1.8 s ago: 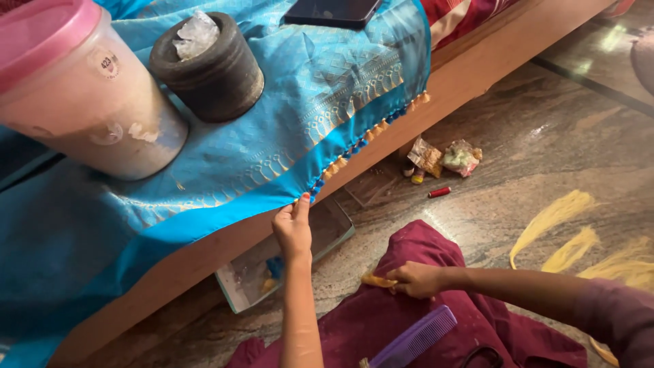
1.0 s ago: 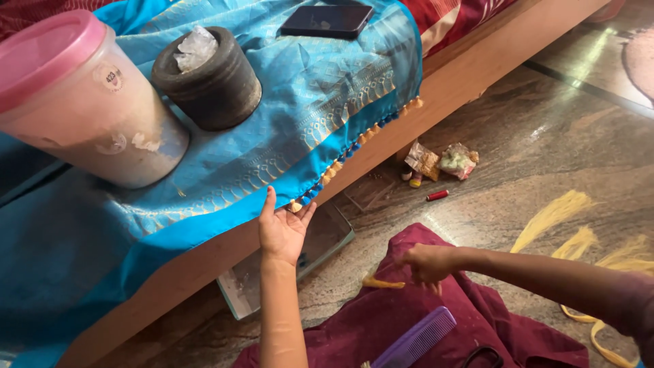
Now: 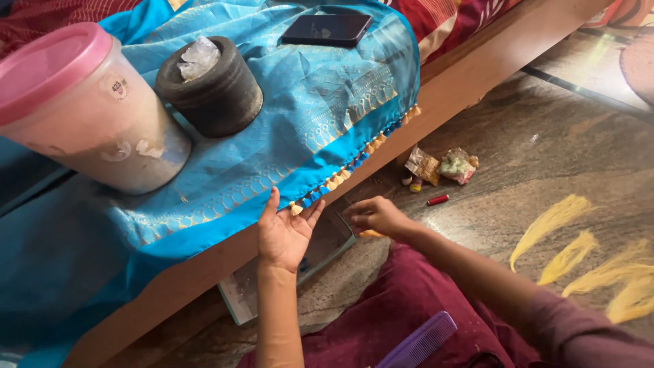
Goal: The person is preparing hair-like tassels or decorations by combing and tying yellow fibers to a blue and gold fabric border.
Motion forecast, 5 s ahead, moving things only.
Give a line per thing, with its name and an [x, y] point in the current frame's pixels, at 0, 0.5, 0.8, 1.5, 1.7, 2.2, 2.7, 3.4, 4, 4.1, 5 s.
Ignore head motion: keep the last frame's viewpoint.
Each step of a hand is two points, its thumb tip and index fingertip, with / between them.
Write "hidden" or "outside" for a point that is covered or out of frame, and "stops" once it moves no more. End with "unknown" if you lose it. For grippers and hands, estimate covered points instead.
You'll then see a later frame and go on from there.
yellow-orange thread bundle with needle: [371, 234] [334, 243] [326, 237] [323, 240] [326, 246] [328, 244] [330, 246] [316, 251] [311, 235] [307, 231] [330, 245]
left hand: [271, 189]/[299, 180] [281, 213]/[290, 209] [284, 218]/[288, 216] [284, 216]/[293, 212] [285, 216]/[295, 212] [285, 211]/[289, 208] [285, 215]/[291, 210] [287, 216]/[290, 211] [285, 210]/[290, 206] [285, 213]/[288, 211] [284, 213]/[290, 212]
right hand: [354, 221]/[345, 216] [314, 212]/[311, 211] [306, 217]/[303, 214] [303, 219]/[297, 214] [302, 219]/[295, 214] [304, 221]/[297, 214] [304, 220]/[298, 215] [303, 218]/[299, 198] [279, 205]/[285, 194] [292, 202]/[300, 206] [311, 224]/[306, 221]

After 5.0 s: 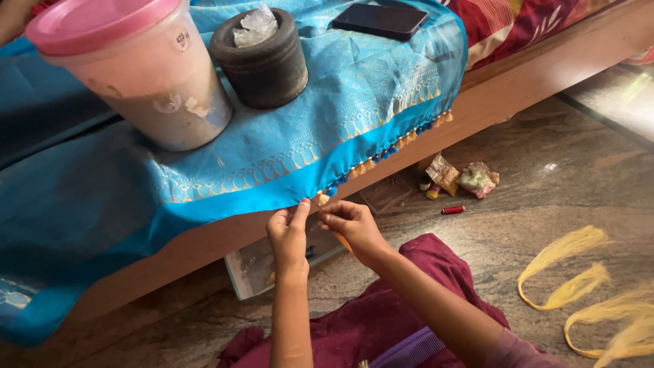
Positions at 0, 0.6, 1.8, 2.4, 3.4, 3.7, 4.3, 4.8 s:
yellow-orange thread bundle with needle: [342, 241] [339, 239] [340, 245] [340, 245] [333, 251] [329, 234] [327, 236] [323, 227]
right hand: [326, 217]/[321, 213] [325, 218]/[321, 215] [322, 219]/[318, 215] [322, 219]/[318, 215] [323, 211]/[328, 203] [308, 189]/[307, 186] [304, 182]/[301, 179] [295, 172]/[294, 172]

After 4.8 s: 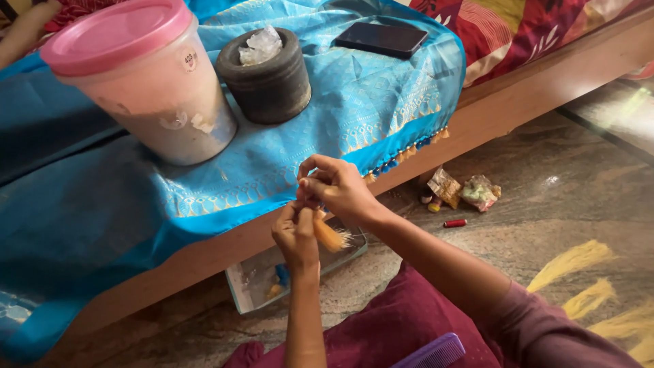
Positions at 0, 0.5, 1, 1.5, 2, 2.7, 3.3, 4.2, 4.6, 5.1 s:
yellow-orange thread bundle with needle: [328, 234] [331, 245] [331, 231] [322, 233] [315, 149] [316, 138] [339, 251] [308, 245] [367, 237] [336, 246]
left hand: [307, 207]/[316, 201] [307, 205]/[316, 200] [307, 200]/[322, 191] [306, 208]/[319, 202] [306, 222]/[322, 210] [314, 213]/[320, 204] [313, 220]/[302, 227] [315, 232]/[307, 231] [310, 215]/[319, 219] [306, 213]/[321, 209]
right hand: [301, 181]/[300, 181] [307, 178]/[304, 176] [321, 156]/[320, 156] [314, 148]/[313, 150] [329, 32]/[329, 34] [337, 18]/[336, 19] [374, 325]/[370, 326] [313, 220]/[315, 229] [321, 227]/[320, 229] [342, 227]/[326, 242]

